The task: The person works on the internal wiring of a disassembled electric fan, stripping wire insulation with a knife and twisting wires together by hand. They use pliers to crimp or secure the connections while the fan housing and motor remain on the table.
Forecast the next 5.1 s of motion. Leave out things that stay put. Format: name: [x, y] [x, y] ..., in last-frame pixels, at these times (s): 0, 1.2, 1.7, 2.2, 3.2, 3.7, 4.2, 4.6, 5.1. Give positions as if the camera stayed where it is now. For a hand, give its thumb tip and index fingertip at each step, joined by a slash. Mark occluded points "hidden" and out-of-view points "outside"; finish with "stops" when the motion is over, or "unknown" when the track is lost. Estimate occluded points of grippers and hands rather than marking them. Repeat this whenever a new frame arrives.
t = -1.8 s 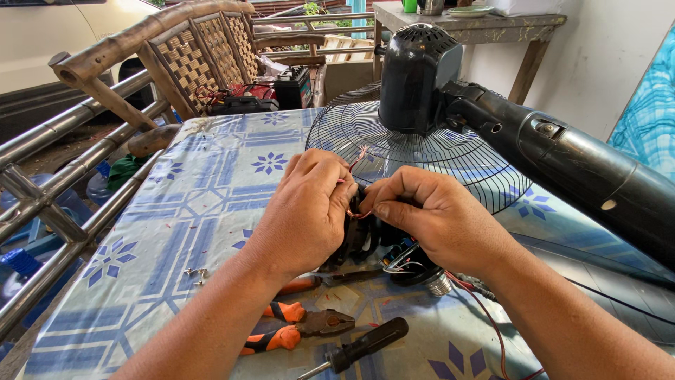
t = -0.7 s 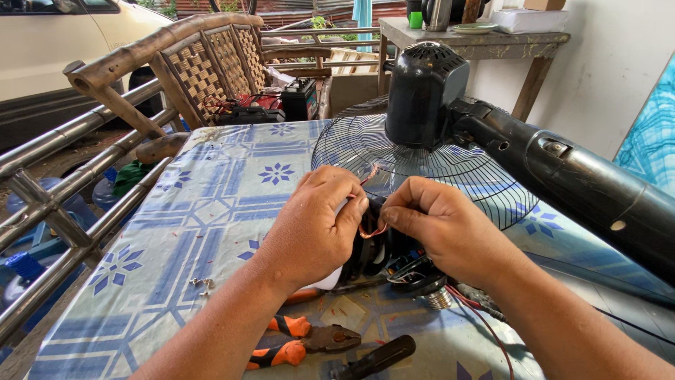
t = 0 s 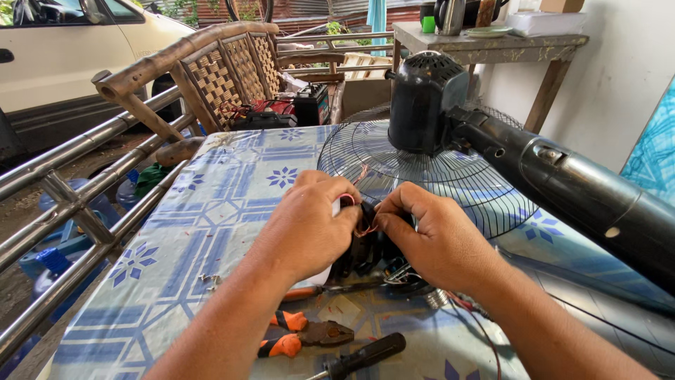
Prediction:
left hand: [354, 214]/[356, 200] [353, 204]/[352, 203] [359, 214]/[364, 207] [352, 191]/[354, 194] [350, 225]/[345, 199] [360, 228]/[355, 220] [359, 218]/[359, 214] [355, 218]/[354, 218] [357, 207]/[359, 211]
right hand: [382, 223]/[386, 221] [371, 256]/[377, 236] [379, 255]/[380, 245] [377, 244]/[385, 235] [373, 231]/[362, 211] [372, 228]/[369, 219] [374, 241]/[364, 225] [380, 215]/[378, 210] [370, 235]/[366, 224]

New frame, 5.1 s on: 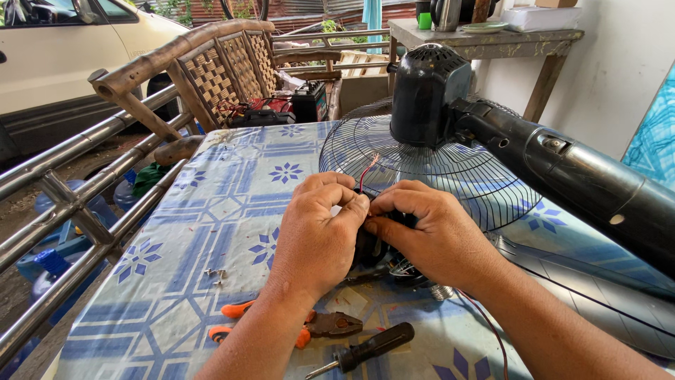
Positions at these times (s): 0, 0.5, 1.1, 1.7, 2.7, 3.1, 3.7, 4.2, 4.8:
kitchen knife with brown handle: [359, 278] [359, 278] [359, 278] [359, 278] [359, 278] [359, 278] [359, 278] [359, 278] [322, 288]
black fan-lamp unit with white dome and red wires: [368, 234] [368, 235] [369, 236] [367, 236] [365, 236] [363, 235] [350, 236] [351, 231] [344, 230]
left hand: [360, 200]/[361, 206] [360, 210]/[362, 206] [352, 211]/[354, 211] [353, 210]/[353, 213] [350, 217]/[353, 219] [353, 211]/[350, 209] [332, 238]/[319, 205] [327, 215]/[284, 204] [298, 291]/[289, 284]
right hand: [373, 228]/[369, 217] [372, 223]/[366, 213] [373, 223]/[367, 216] [371, 225]/[369, 218] [372, 225]/[371, 220] [370, 223]/[370, 214] [373, 228]/[371, 220] [365, 212]/[366, 209] [362, 216]/[356, 213]

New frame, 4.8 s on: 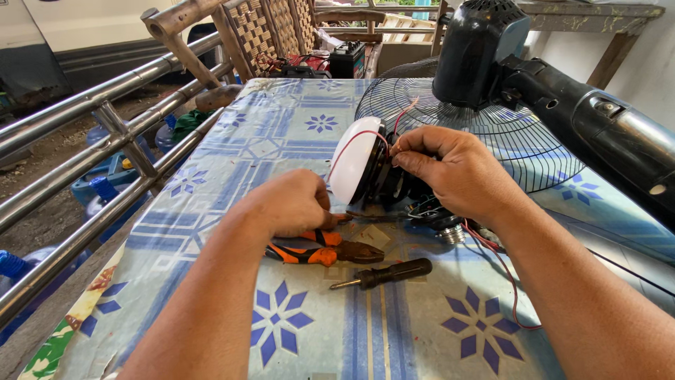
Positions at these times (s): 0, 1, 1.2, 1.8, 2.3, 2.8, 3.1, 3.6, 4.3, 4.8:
kitchen knife with brown handle: [354, 217] [353, 175] [348, 121] [398, 71] [409, 73] [393, 69] [392, 61] [420, 122] [411, 128] [407, 133]
black fan-lamp unit with white dome and red wires: [379, 171] [380, 171] [383, 171] [393, 175] stops
left hand: [329, 224]/[321, 219] [311, 195]/[318, 184] [315, 152]/[320, 149] [374, 141]/[384, 133] [390, 151]/[389, 145] [387, 142]/[386, 141] [388, 134]/[389, 127] [384, 165]/[382, 142] [392, 163]/[386, 130] [388, 171]/[388, 129]
right hand: [398, 159]/[392, 157] [405, 151]/[397, 153] [406, 152]/[398, 154] [402, 161]/[395, 162] [404, 161]/[400, 163] [401, 154]/[394, 148] [394, 150]/[391, 150] [406, 145]/[396, 151] stops

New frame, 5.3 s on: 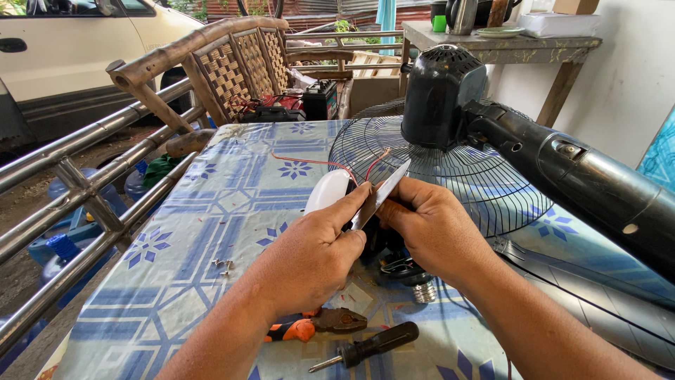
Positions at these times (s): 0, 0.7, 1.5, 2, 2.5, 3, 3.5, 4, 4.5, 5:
left hand: [361, 236]/[367, 185] [353, 236]/[368, 195] [351, 240]/[355, 195] [363, 229]/[368, 190] [363, 236]/[365, 197] [360, 233]/[374, 187] [359, 233]/[378, 197] [361, 226]/[382, 203] [357, 226]/[368, 190] [366, 237]/[368, 201]

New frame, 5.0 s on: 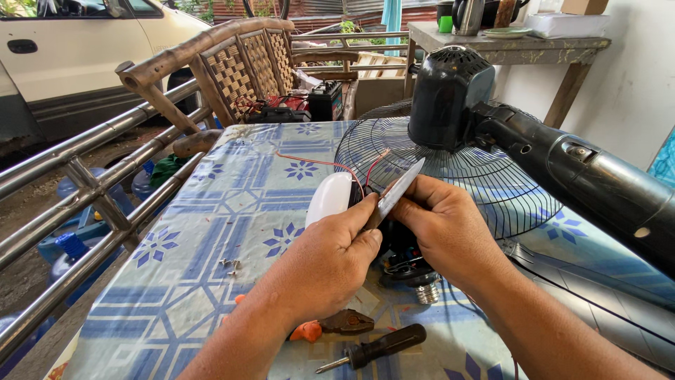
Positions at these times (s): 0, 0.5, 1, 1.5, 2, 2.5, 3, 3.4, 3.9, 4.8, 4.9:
kitchen knife with brown handle: [387, 202] [390, 192] [390, 196] [389, 193] [384, 186] [381, 186] [382, 160] [392, 160] [387, 155] [374, 188] [372, 188]
left hand: [374, 237]/[376, 201] [377, 231]/[373, 194] [379, 232]/[366, 213] [386, 218]/[366, 246] [381, 205]/[369, 244] [371, 210]/[368, 242] [361, 210]/[353, 202] [367, 207]/[354, 202] [369, 194]/[356, 199] [359, 229]/[347, 222] [359, 233]/[345, 227]

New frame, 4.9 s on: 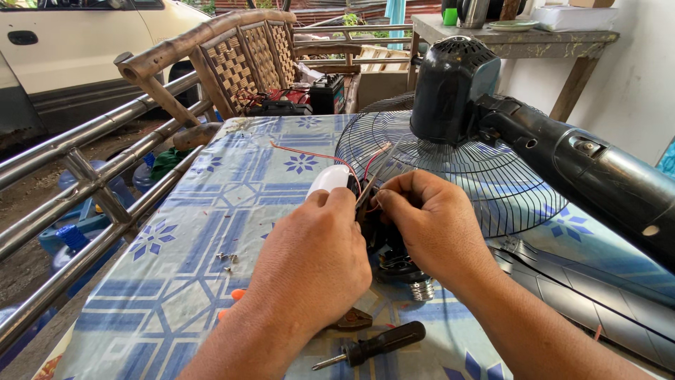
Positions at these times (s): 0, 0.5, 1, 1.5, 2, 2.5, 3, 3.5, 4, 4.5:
kitchen knife with brown handle: [371, 182] [380, 183] [375, 185] [373, 185] [353, 151] [390, 161] [393, 151] [388, 149] [385, 156] [377, 187]
left hand: [357, 228]/[343, 221] [361, 241]/[352, 221] [357, 237]/[349, 223] [357, 233]/[350, 224] [355, 212]/[345, 207] [358, 203]/[354, 193] [360, 198]/[354, 188] [362, 196]/[356, 195] [362, 199]/[354, 197] [355, 257]/[346, 240]
right hand: [382, 194]/[380, 201] [381, 192]/[377, 200] [383, 190]/[374, 197] [382, 193]/[372, 201] [372, 201]/[364, 203] [375, 199]/[364, 202] [376, 200]/[365, 203] [374, 200]/[364, 200] [378, 194]/[369, 201] [378, 188]/[372, 198]

